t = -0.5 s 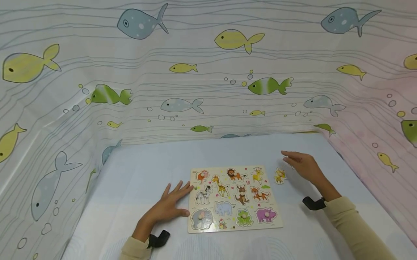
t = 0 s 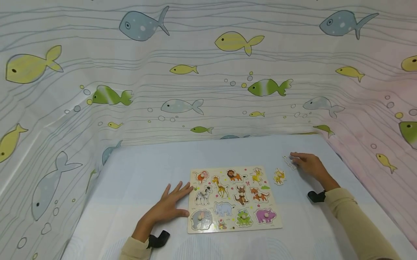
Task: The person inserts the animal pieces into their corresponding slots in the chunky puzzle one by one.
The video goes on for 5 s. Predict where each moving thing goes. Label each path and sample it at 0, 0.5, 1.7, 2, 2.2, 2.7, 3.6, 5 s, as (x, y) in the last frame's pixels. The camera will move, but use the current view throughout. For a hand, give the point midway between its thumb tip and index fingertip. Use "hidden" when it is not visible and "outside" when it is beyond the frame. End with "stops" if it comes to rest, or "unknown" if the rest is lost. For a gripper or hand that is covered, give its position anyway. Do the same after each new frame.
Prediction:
pale blue animal puzzle piece: (290, 162) (290, 162) (287, 165) (283, 166) (279, 168) (268, 173) (243, 187) (220, 208)
right hand: (289, 158) (288, 161) (286, 165) (283, 167) (278, 168) (267, 173) (240, 191) (215, 211)

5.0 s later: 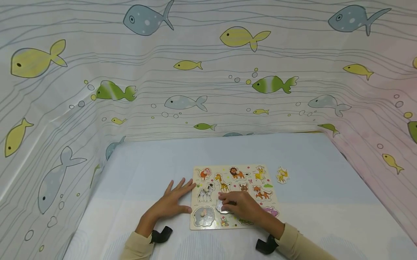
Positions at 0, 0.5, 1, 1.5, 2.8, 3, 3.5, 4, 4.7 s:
yellow animal puzzle piece: (282, 175) (282, 175) (282, 175) hidden (281, 176) (280, 173) (269, 172) (261, 174) hidden
right hand: (218, 208) (217, 209) (217, 207) (263, 175) (279, 174) (278, 173) (266, 174) (255, 173) unknown

